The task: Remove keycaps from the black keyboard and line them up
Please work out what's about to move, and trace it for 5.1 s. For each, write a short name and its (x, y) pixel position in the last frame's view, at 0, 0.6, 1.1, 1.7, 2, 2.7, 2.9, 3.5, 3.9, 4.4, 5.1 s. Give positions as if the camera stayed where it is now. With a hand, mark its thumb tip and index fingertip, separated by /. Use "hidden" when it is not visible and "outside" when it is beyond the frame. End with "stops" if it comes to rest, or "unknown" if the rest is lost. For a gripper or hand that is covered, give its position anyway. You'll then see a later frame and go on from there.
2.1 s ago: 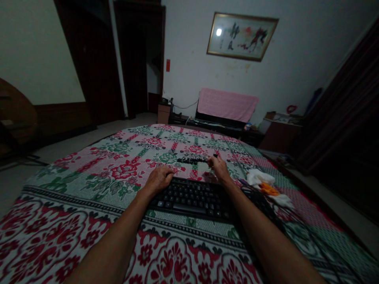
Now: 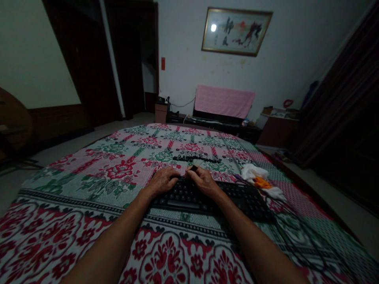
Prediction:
keycap puller with black handle and wire loops: (193, 169) (193, 169) (195, 168) (193, 174) hidden hidden hidden hidden hidden hidden (213, 178)
black keycap: hidden (186, 178) (186, 177) (185, 175) (185, 178) (200, 164) (201, 161) (201, 161) (198, 160) (199, 159) hidden
left hand: (176, 179)/(181, 177) (182, 182)/(184, 180) stops
right hand: (190, 171)/(187, 175) (189, 171)/(186, 174) (191, 169)/(188, 172) (188, 178)/(184, 175) (187, 180)/(184, 179) (201, 166)/(201, 165) (202, 162)/(202, 161) (199, 163)/(203, 164) (197, 161)/(198, 162) (198, 159)/(199, 157) (207, 180)/(206, 175)

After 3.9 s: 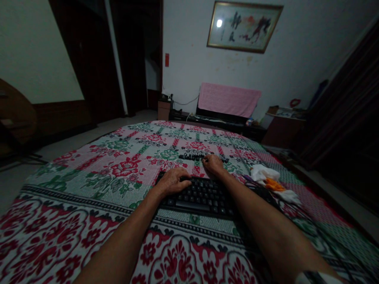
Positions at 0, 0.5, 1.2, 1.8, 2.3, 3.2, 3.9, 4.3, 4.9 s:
keycap puller with black handle and wire loops: hidden hidden (224, 179) (222, 180) (223, 180) hidden (181, 163) (182, 165) (185, 167)
left hand: (190, 182)/(191, 179) (190, 183)/(191, 180) (189, 182)/(191, 180) (190, 183)/(191, 178) (196, 210)/(195, 176) (195, 188)/(193, 170) (188, 170)/(185, 171) (188, 173)/(185, 174) (194, 177)/(185, 181)
right hand: (204, 160)/(204, 161) (205, 158)/(206, 156) (217, 180)/(216, 175) (219, 185)/(216, 176) (219, 184)/(216, 175) (216, 173)/(208, 170) (206, 176)/(202, 175) (204, 179)/(201, 179) (204, 179)/(200, 177)

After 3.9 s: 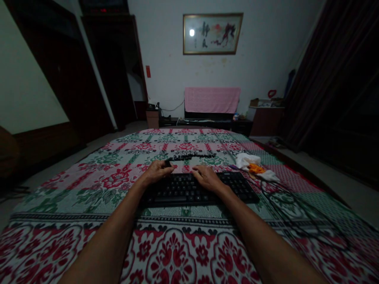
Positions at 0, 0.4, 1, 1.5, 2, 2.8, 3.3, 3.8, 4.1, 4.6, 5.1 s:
left hand: (174, 169)/(173, 171) (176, 171)/(174, 174) (180, 174)/(173, 180) (180, 168)/(174, 176) (185, 169)/(177, 176) (180, 160)/(177, 164) (179, 162)/(177, 165) (174, 162)/(173, 167) (174, 167)/(173, 169) (176, 168)/(175, 171) (176, 169)/(176, 172)

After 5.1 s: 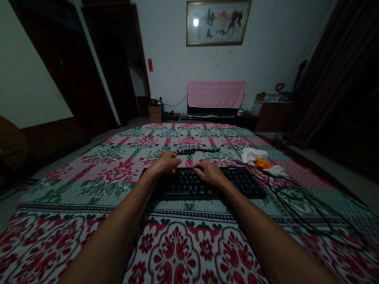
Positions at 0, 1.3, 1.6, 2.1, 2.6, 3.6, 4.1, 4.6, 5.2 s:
keycap puller with black handle and wire loops: (175, 159) (175, 153) (178, 153) (176, 146) (172, 147) (170, 146) (169, 146) (179, 152) (180, 157)
black keycap: hidden (183, 166) (186, 165) (196, 159) (196, 153) stops
left hand: (179, 162)/(179, 166) (181, 156)/(182, 159) (185, 156)/(185, 159) (183, 147)/(183, 150) (176, 149)/(178, 151) (174, 148)/(174, 149) (172, 148)/(173, 150) (181, 158)/(181, 159) (182, 162)/(182, 163)
right hand: (195, 168)/(193, 168) (191, 169)/(189, 162) (189, 169)/(184, 166) (197, 162)/(196, 157) (197, 154)/(195, 153) (198, 153)/(198, 153) (196, 153)/(199, 154) (196, 165)/(194, 167) (197, 169)/(195, 169)

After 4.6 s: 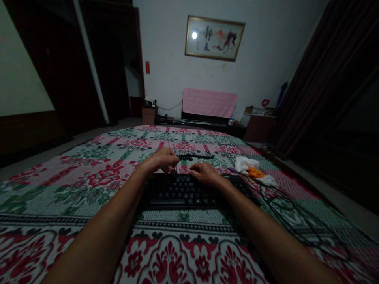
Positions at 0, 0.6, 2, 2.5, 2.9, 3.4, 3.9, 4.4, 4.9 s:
keycap puller with black handle and wire loops: (175, 158) (176, 163) (177, 164) (175, 161) (179, 162) (184, 161) (185, 163) (170, 159) (169, 160)
black keycap: hidden hidden hidden (182, 173) (185, 172) (190, 170) (193, 170) (195, 163) (197, 159)
left hand: (177, 164)/(177, 165) (177, 168)/(177, 170) (180, 169)/(178, 173) (177, 164)/(178, 169) (181, 164)/(184, 168) (190, 164)/(189, 163) (194, 163)/(194, 165) (176, 160)/(176, 160) (174, 161)/(175, 161)
right hand: (191, 172)/(189, 173) (192, 176)/(190, 176) (192, 176)/(190, 175) (192, 175)/(188, 170) (186, 176)/(180, 174) (189, 176)/(187, 172) (190, 174)/(188, 168) unknown

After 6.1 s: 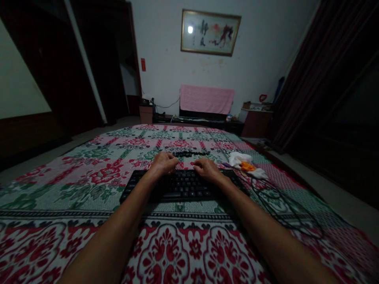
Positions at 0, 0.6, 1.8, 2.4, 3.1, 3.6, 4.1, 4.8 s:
keycap puller with black handle and wire loops: (174, 159) (177, 161) (173, 164) (176, 162) (175, 161) (178, 161) (181, 163) (178, 160)
left hand: (175, 163)/(177, 164) (180, 165)/(180, 169) (176, 164)/(175, 169) (179, 164)/(178, 168) (178, 165)/(178, 169) (182, 165)/(181, 169) (182, 166)/(181, 169) (182, 162)/(182, 164)

